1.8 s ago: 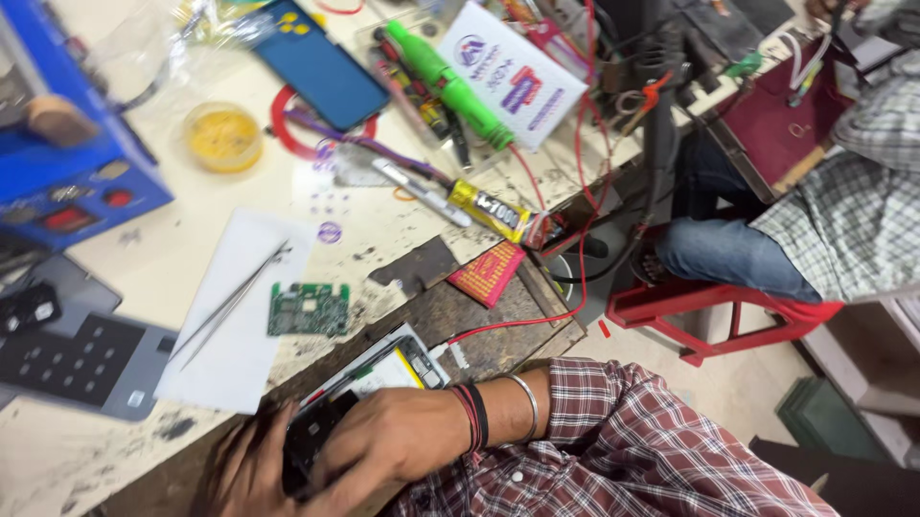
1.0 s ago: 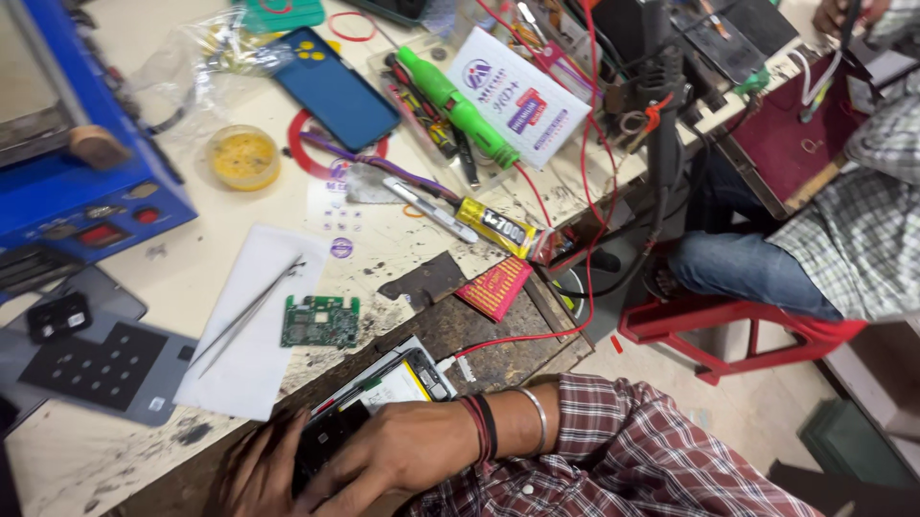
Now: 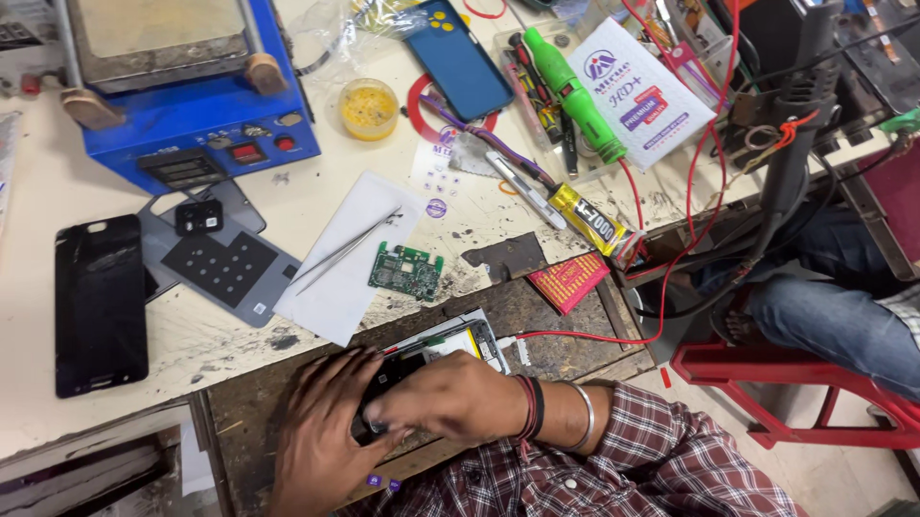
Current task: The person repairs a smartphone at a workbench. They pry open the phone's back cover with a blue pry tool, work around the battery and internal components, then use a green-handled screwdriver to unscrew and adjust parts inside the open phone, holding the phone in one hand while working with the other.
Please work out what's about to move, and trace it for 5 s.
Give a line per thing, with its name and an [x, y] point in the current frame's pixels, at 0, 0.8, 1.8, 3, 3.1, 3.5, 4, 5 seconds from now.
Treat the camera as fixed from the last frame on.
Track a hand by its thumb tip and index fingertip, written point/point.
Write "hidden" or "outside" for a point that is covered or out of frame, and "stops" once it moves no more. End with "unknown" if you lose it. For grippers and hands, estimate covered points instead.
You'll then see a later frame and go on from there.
blue precision screwdriver: hidden [410, 382] [401, 382] [424, 382] [432, 375] [429, 387] [408, 408] hidden
left hand: [400, 428]/[372, 355] [374, 401]/[363, 396] [365, 389]/[358, 382] [399, 403]/[384, 373] [402, 403]/[378, 362] [386, 377]/[376, 354] [388, 377]/[380, 353] [378, 369]/[372, 346]
right hand: [407, 420]/[375, 412] [399, 394]/[407, 373] [394, 392]/[421, 374] [426, 392]/[452, 370] [434, 387]/[458, 354] [427, 407]/[424, 356] [407, 430]/[395, 393] [411, 429]/[368, 443]

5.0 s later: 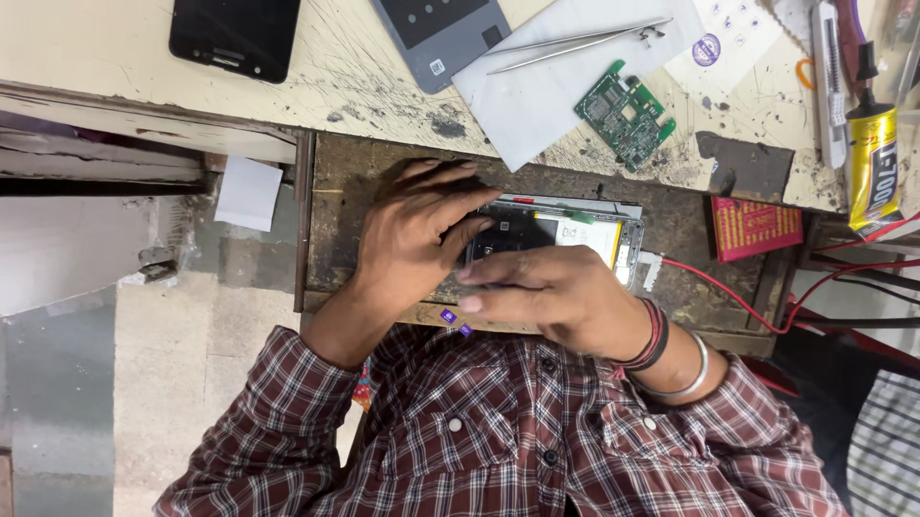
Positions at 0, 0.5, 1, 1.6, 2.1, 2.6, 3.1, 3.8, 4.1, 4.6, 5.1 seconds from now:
blue precision screwdriver: hidden hidden hidden [584, 207] [569, 207] [576, 208] [571, 211] [561, 222] [537, 240] [546, 256] [669, 268]
left hand: [488, 221]/[496, 193] [488, 217]/[494, 192] [486, 220]/[492, 193] [493, 237]/[498, 200] [495, 237]/[485, 220] [488, 224]/[478, 216] [491, 226]/[480, 214] [441, 189]/[457, 160] [447, 192]/[465, 166] [438, 190]/[453, 179] [438, 189]/[441, 176]
right hand: [509, 300]/[473, 295] [508, 290]/[472, 288] [500, 296]/[471, 289] [573, 217]/[621, 180] [560, 214]/[605, 192] [563, 211]/[613, 191] [559, 218]/[604, 197] [539, 228]/[592, 193] [518, 254]/[554, 205] [533, 268]/[569, 215] [646, 272]/[725, 246]

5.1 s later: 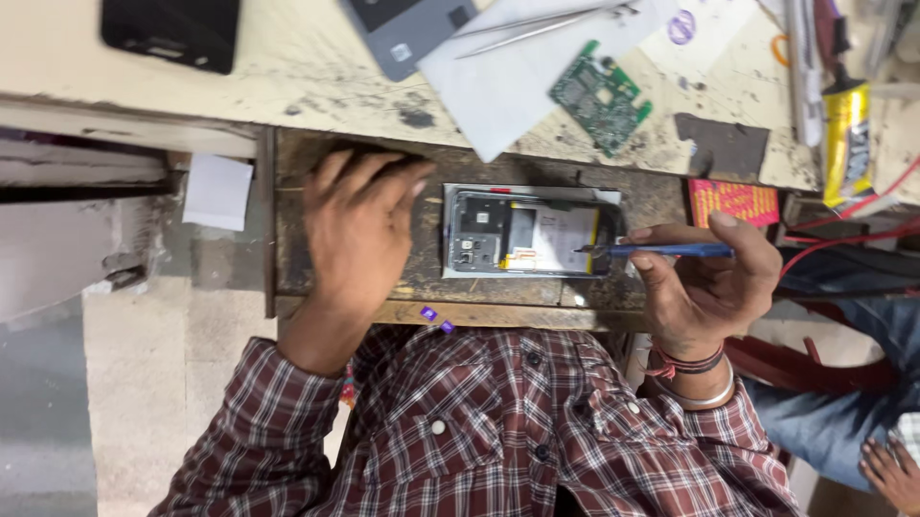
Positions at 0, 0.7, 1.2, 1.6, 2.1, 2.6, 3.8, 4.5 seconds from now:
blue precision screwdriver: [661, 250] [696, 271] [662, 277] [681, 266] [668, 249] [652, 245] [677, 225] [648, 230]
opened smartphone with exposed battery: [532, 237] [532, 237] [532, 237] [532, 237] [532, 237] [532, 237] [568, 210] [580, 190]
left hand: [419, 179]/[421, 165] [428, 190]/[430, 173] [431, 192]/[431, 174] [431, 185]/[434, 169] [420, 164]/[411, 145] [432, 168]/[406, 164] [463, 179]/[489, 172] [570, 217]/[581, 191]
right hand: [637, 255]/[718, 224] [671, 270]/[747, 245] [670, 278]/[697, 268] [671, 265]/[710, 243] [662, 255]/[702, 224] [644, 255]/[677, 223] [659, 238]/[701, 191] [619, 235]/[704, 218]

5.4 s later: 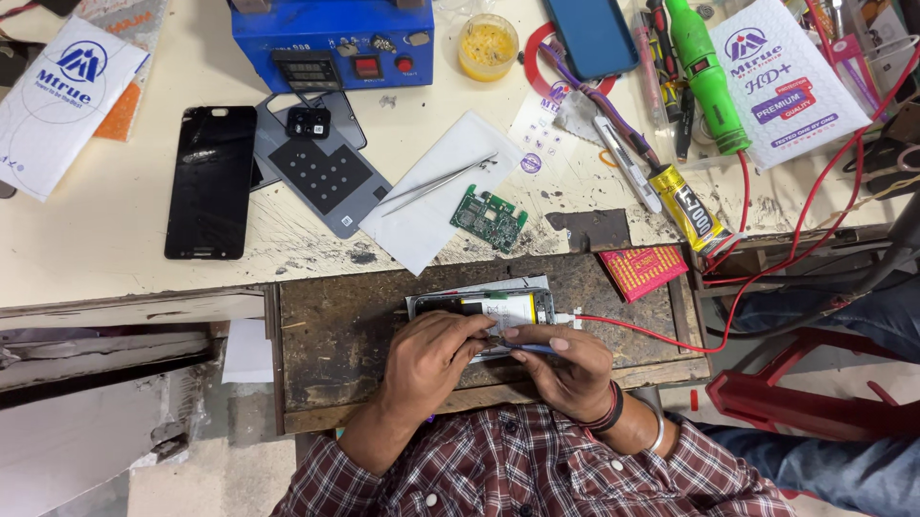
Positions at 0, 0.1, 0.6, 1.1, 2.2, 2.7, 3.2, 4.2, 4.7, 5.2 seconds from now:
blue precision screwdriver: [529, 346] [530, 344] [532, 333] hidden [479, 331] [487, 326] [491, 329] [527, 342] [618, 285] [597, 285]
opened smartphone with exposed battery: [484, 319] [485, 317] [483, 308] [481, 303] [468, 299] [483, 309] [482, 316] [478, 299] [493, 302] [496, 302]
left hand: [486, 347]/[487, 320] [484, 345]/[485, 318] [496, 348]/[484, 296] [487, 348]/[494, 322] [464, 320]/[464, 306] [477, 318]/[474, 306] [472, 317]/[473, 305] [487, 330]/[482, 303] [504, 349]/[491, 289] [503, 349]/[492, 289]
right hand: [515, 352]/[550, 331] [515, 351]/[549, 331] [528, 339]/[568, 320] [513, 358]/[514, 352] [512, 46]/[507, 48] [774, 117]/[837, 84] unknown

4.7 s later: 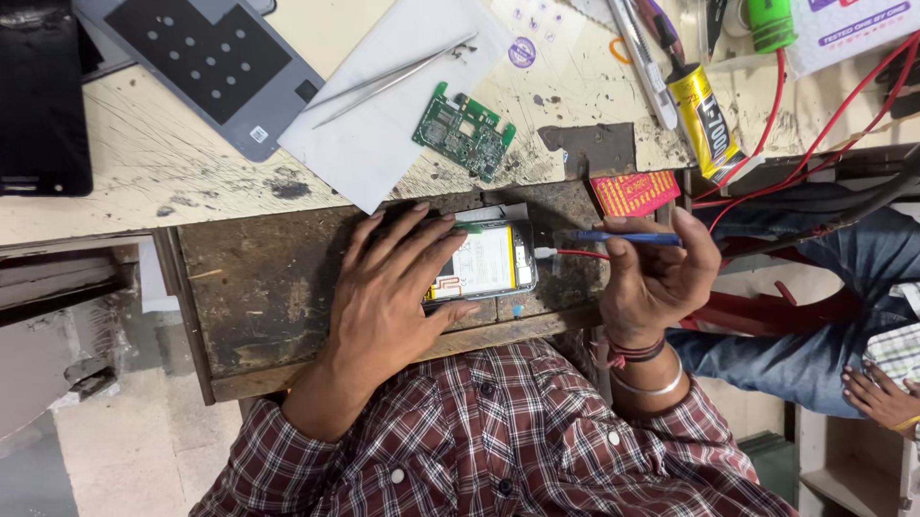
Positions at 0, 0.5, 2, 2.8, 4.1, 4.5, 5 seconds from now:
blue precision screwdriver: [621, 237] [592, 234] [550, 221] [556, 215] [531, 244] [540, 239] [554, 234]
opened smartphone with exposed battery: [463, 264] [466, 264] [468, 253] [470, 246] [471, 239] stops
left hand: [472, 312]/[456, 238] [471, 311]/[457, 237] [472, 300]/[458, 228] [479, 291]/[464, 217] [461, 252]/[465, 244] [479, 252]/[475, 242] [477, 252]/[473, 239]
right hand: [615, 235]/[678, 210] [580, 240]/[634, 211] [548, 226]/[567, 196] [549, 221]/[569, 185] [525, 250]/[564, 228] [536, 246]/[574, 224] [545, 241]/[589, 217]

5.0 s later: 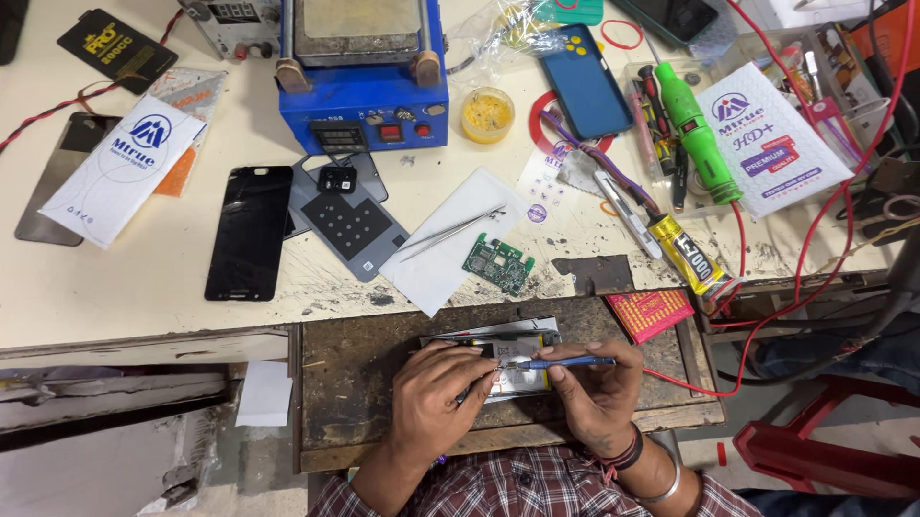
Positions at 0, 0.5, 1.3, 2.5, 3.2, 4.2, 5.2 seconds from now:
blue precision screwdriver: [563, 362] [559, 370] [554, 368] [627, 346] [621, 346] [586, 339] [583, 337]
opened smartphone with exposed battery: [492, 359] [492, 360] [489, 361] [501, 369] stops
left hand: [495, 375]/[490, 362] [498, 377]/[490, 367] [497, 377]/[488, 368] [513, 406]/[486, 342] [515, 422]/[496, 346] [517, 416]/[492, 345] [514, 414]/[490, 346]
right hand: [558, 368]/[592, 347] [554, 375]/[589, 352] [550, 376]/[581, 350] [618, 350]/[666, 327] [606, 349]/[648, 318] [588, 341]/[593, 315] [580, 343]/[584, 311]

